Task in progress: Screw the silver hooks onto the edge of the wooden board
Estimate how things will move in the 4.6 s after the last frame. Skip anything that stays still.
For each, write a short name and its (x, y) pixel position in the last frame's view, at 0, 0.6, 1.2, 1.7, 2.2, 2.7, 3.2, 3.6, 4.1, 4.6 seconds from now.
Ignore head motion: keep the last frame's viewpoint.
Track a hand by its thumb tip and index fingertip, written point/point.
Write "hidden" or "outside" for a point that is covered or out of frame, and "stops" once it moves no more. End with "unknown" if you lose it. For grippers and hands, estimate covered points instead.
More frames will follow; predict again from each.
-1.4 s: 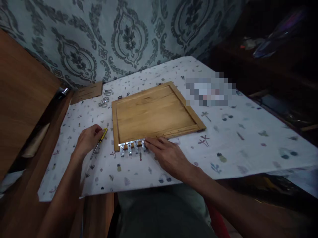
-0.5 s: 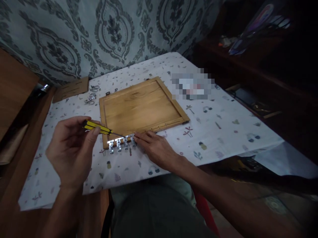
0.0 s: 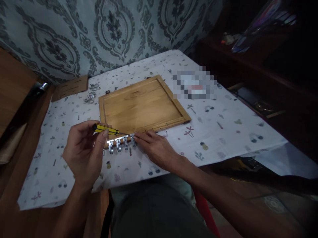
yellow and black screwdriver: (111, 131) (113, 130) (120, 130) (123, 125) (125, 123) (123, 122) (125, 125) stops
left hand: (106, 130)/(97, 121) (109, 130)/(102, 122) (118, 131)/(117, 120) (121, 126)/(123, 111) (125, 121)/(124, 106) (124, 121)/(124, 108) (128, 124)/(129, 113) (126, 122)/(124, 105) (124, 124)/(124, 109) (124, 127)/(127, 109)

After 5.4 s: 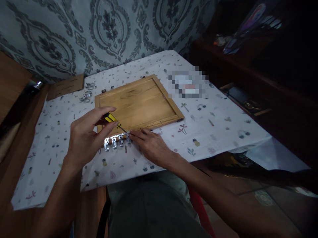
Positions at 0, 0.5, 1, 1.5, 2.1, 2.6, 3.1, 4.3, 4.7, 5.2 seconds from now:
yellow and black screwdriver: (116, 123) (116, 123) (117, 123) (117, 123) (117, 122) (118, 124) (116, 125) (124, 122) (124, 119) (125, 119)
left hand: (116, 124)/(116, 108) (115, 124)/(116, 107) (114, 124)/(118, 108) (113, 124)/(118, 108) (117, 122)/(122, 108) (118, 128)/(122, 113) (117, 128)/(118, 113) (119, 153)/(116, 137) (130, 146)/(123, 133) (129, 143)/(127, 134)
right hand: (140, 141)/(129, 136) (140, 141)/(129, 136) (140, 141)/(130, 136) (140, 141)/(130, 136) (140, 141)/(130, 136) (140, 143)/(129, 137) (138, 138)/(128, 130) (117, 129)/(113, 121) (117, 127)/(116, 123) (118, 127)/(116, 122)

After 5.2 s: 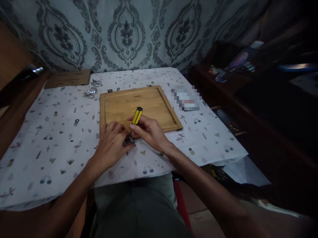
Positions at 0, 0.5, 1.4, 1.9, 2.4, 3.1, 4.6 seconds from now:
right hand: (129, 127)/(126, 122) (130, 126)/(127, 120) (128, 118)/(130, 122) (128, 118)/(130, 122) (128, 119)/(131, 122) (129, 118)/(131, 122) (130, 117)/(121, 110)

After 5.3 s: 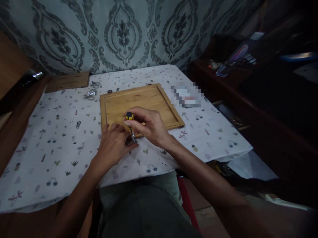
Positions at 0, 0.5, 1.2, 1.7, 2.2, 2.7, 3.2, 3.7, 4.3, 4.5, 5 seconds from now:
yellow and black screwdriver: (131, 123) (130, 121) (131, 126) (125, 122) (127, 123) (131, 119) (143, 112) (154, 116) (148, 116) stops
right hand: (123, 121)/(125, 120) (123, 119)/(130, 121) (116, 109)/(128, 126) (108, 94)/(127, 124) (115, 91)/(128, 124) (121, 88)/(133, 121) (138, 79)/(147, 116) (157, 86)/(153, 120) (150, 88)/(146, 120) (144, 89)/(143, 121) (146, 88)/(145, 119)

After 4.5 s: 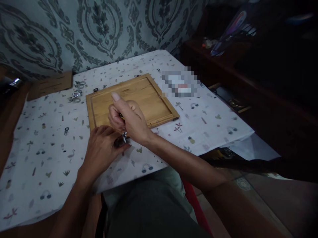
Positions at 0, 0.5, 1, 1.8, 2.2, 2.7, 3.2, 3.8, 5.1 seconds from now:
yellow and black screwdriver: (123, 119) (124, 119) (123, 120) (109, 126) (107, 124) (104, 123) (100, 132) (101, 132) (136, 146)
right hand: (112, 86)/(123, 123) (114, 84)/(125, 121) (111, 85)/(123, 122) (94, 102)/(107, 130) (98, 103)/(114, 130) (100, 100)/(99, 123) (86, 108)/(114, 130) (94, 94)/(117, 127) (133, 148)/(133, 149)

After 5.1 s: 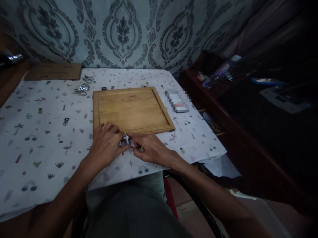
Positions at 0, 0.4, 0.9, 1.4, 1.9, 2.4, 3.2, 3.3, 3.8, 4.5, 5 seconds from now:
yellow and black screwdriver: (138, 147) (139, 146) (139, 147) (84, 143) (124, 122) (131, 121) (142, 123) (142, 123) (147, 126) (145, 128) (143, 129)
left hand: (130, 145)/(123, 139) (133, 150)/(134, 146) (137, 149)/(139, 150) (72, 138)/(75, 132) (116, 113)/(115, 109) (128, 115)/(127, 112) (141, 100)/(143, 109) (144, 97)/(143, 109) (155, 105)/(153, 108) (153, 111)/(153, 111) (152, 113)/(154, 113)
right hand: (135, 148)/(135, 149) (135, 152)/(129, 141) (136, 153)/(131, 140) (133, 152)/(131, 138) (128, 147)/(131, 137) stops

